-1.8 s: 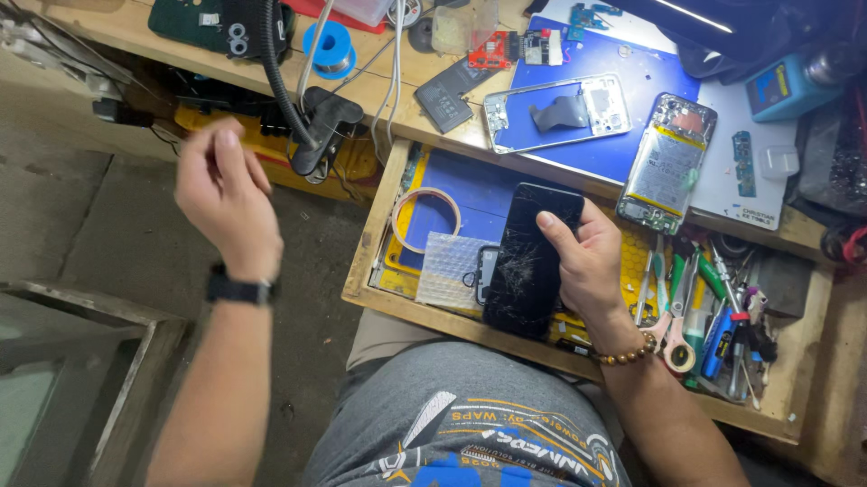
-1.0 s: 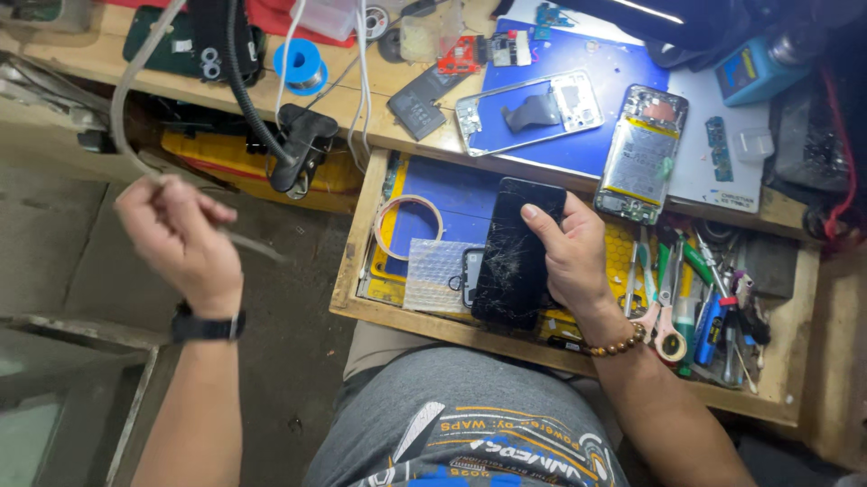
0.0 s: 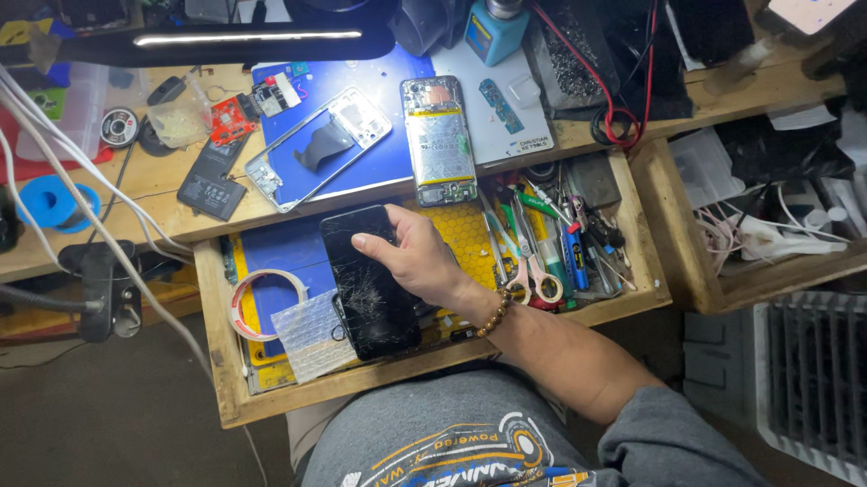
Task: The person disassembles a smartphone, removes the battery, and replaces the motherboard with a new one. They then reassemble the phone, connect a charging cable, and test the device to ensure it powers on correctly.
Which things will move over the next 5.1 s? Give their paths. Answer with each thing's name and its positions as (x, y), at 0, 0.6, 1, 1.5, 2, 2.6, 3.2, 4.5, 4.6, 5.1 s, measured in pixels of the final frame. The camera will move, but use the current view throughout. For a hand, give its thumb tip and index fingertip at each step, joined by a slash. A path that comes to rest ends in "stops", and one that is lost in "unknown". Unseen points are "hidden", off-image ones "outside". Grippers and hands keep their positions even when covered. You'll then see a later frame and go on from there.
black smartphone with cracked screen and exposed battery: (370, 281) (371, 284) (374, 283) (411, 291) (460, 277) (460, 267) (455, 268) (444, 265) (443, 263) (413, 276)
grey charging cable with yellow tie: (152, 300) (176, 310) (161, 258) (187, 302) (162, 330) (77, 386) (48, 399) outside outside (99, 351)
left hand: (249, 452)/(249, 439) (246, 440)/(255, 416) (266, 401)/(270, 395) (294, 373)/(301, 355) (336, 364)/(313, 370) (345, 346)/(321, 362) (356, 338)/(330, 359) (314, 384)/(301, 392) (280, 413)/(277, 427) (167, 479)/(174, 472)
right hand: (356, 240)/(352, 230) (356, 243)/(355, 235) (360, 241)/(359, 230) (413, 244)/(408, 230) (490, 234)/(488, 211) (495, 233)/(488, 220) (474, 240)/(461, 239) (477, 239)/(477, 213) (478, 237)/(484, 211) (442, 250)/(449, 237)

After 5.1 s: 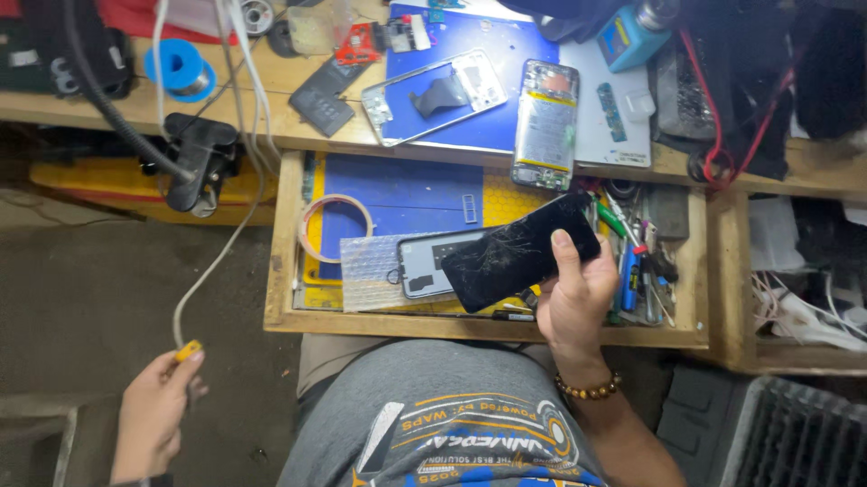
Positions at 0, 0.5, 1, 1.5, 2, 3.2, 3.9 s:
black smartphone with cracked screen and exposed battery: (522, 253) (501, 263) (457, 250) (418, 268) (430, 277) (432, 276) (438, 278)
grey charging cable with yellow tie: (251, 210) (264, 133) stops
left hand: (199, 358)/(202, 355) (229, 322)/(216, 303) (465, 322)/(443, 226) (369, 254)/(439, 251) (383, 254)/(455, 261) (388, 254)/(457, 259) (379, 247)/(460, 263)
right hand: (563, 238)/(571, 229) (527, 241)/(536, 234) (471, 236)/(470, 212) (503, 239)/(494, 225) (480, 240)/(467, 229) (502, 223)/(472, 233) (467, 256)/(455, 241)

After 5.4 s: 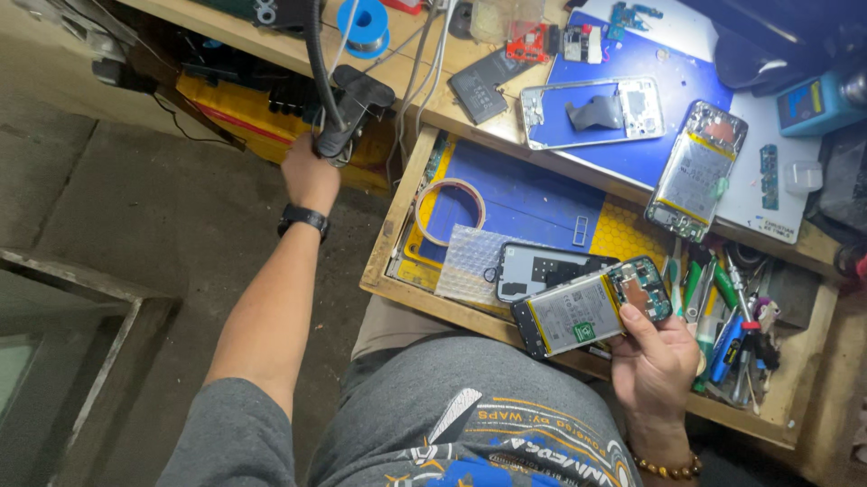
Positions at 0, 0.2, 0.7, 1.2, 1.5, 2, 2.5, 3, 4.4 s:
black smartphone with cracked screen and exposed battery: (591, 307) (595, 308) (603, 310) (604, 313) (605, 316) (622, 316) (617, 310) (610, 313) (644, 302)
white charging cable: (336, 61) (316, 175) (344, 213) (237, 214) (370, 188) (431, 185) (423, 176) (416, 182) (397, 178)
left hand: (329, 143)/(323, 149) (310, 211)/(305, 213) (351, 323)/(352, 322) (292, 262)/(295, 256) (375, 286)/(380, 280) (557, 303)/(559, 290) (577, 310)/(578, 297) (577, 307)/(579, 297) (551, 286)/(554, 277)
right hand: (634, 310)/(634, 294) (637, 311)/(637, 289) (649, 317)/(649, 296) (646, 323)/(647, 294) (655, 327)/(661, 289) (670, 328)/(675, 283) (660, 325)/(657, 282) (649, 326)/(638, 290) (691, 331)/(732, 283)

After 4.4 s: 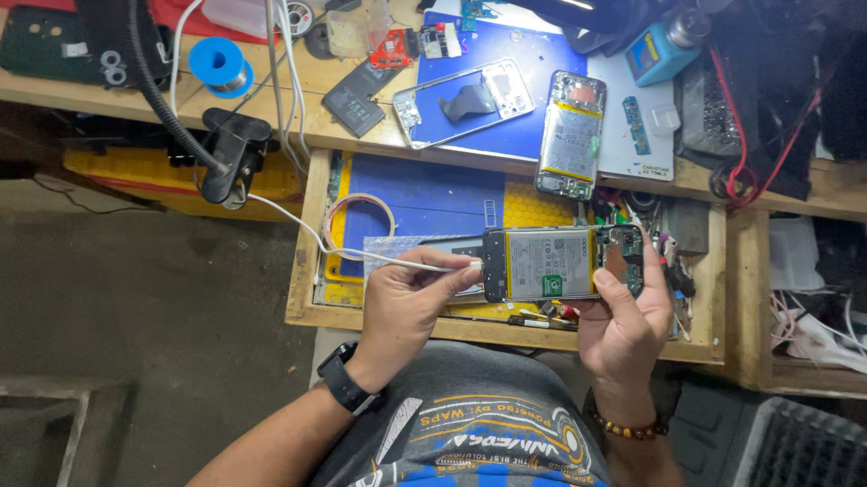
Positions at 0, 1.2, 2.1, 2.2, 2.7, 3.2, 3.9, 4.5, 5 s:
black smartphone with cracked screen and exposed battery: (562, 264) (498, 275) (475, 259) (455, 256) (471, 196) (482, 203) (484, 212) (484, 210) (474, 202)
white charging cable: (282, 211) (251, 245) (246, 238) (252, 230) (236, 247) (218, 237) (220, 240) (229, 238) (235, 244)
left hand: (468, 273)/(470, 265) (508, 354)/(534, 287) (473, 270)/(492, 231) (446, 240)/(476, 217) (436, 159)/(502, 156) (446, 166)/(517, 169) (451, 175)/(521, 176) (450, 170)/(520, 177) (438, 161)/(505, 162)
right hand: (604, 280)/(630, 227) (536, 287)/(564, 229) (549, 305)/(543, 241) (538, 295)/(541, 246) (511, 306)/(504, 278) (505, 311)/(498, 284) (505, 308)/(495, 288) stops

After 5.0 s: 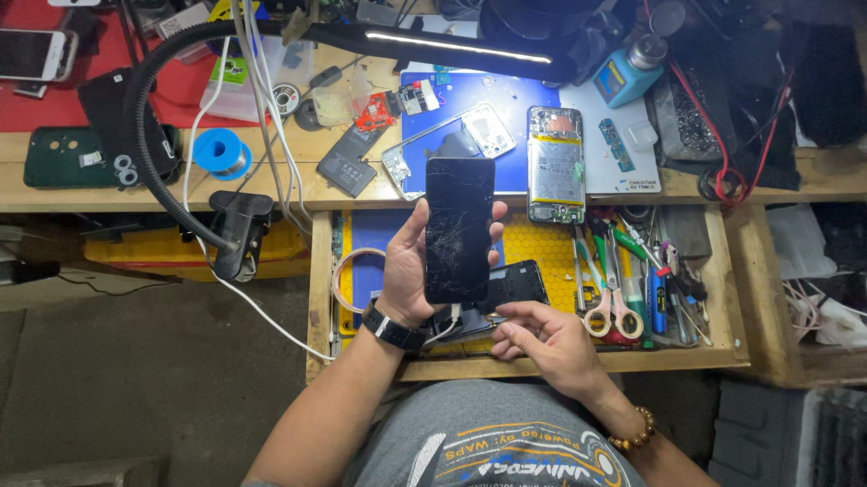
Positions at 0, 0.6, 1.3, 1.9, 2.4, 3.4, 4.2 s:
black smartphone with cracked screen and exposed battery: (459, 230) (463, 232) (466, 222) (465, 228) (466, 238) (471, 241) (483, 243)
white charging cable: (247, 300) (270, 303) (290, 293) (288, 295) (271, 300) (264, 299) (285, 288)
left hand: (420, 199)/(481, 190) (426, 203)/(487, 194) (431, 195)/(491, 186) (429, 200)/(487, 195) (428, 210)/(488, 201) (432, 212)/(496, 207) (445, 211)/(510, 209)
right hand: (510, 328)/(498, 312) (550, 316)/(536, 303) (606, 351)/(594, 346) (618, 415)/(611, 444) (611, 351)/(606, 360) unknown

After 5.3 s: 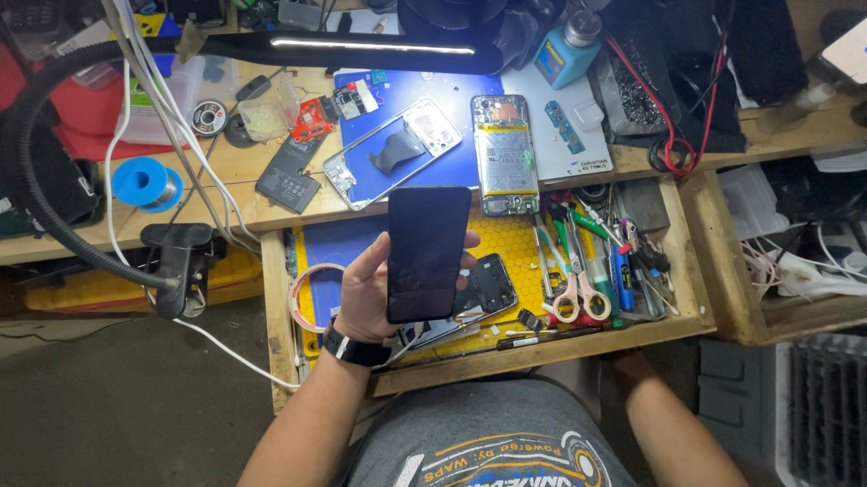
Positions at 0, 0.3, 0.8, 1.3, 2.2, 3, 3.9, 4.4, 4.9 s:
black smartphone with cracked screen and exposed battery: (427, 254) (428, 255) (426, 258) (427, 257) (426, 255) (430, 254) (427, 253) (424, 254) (405, 252)
white charging cable: (214, 341) (216, 340) (214, 343) (218, 341) (218, 338) (235, 333) (244, 333) (213, 345) (193, 358)
left hand: (381, 228)/(453, 213) (384, 229)/(455, 215) (383, 230)/(452, 216) (385, 229)/(454, 215) (384, 228)/(452, 214) (391, 229)/(455, 216) (387, 231)/(452, 213) (375, 230)/(448, 218) (359, 228)/(423, 207)

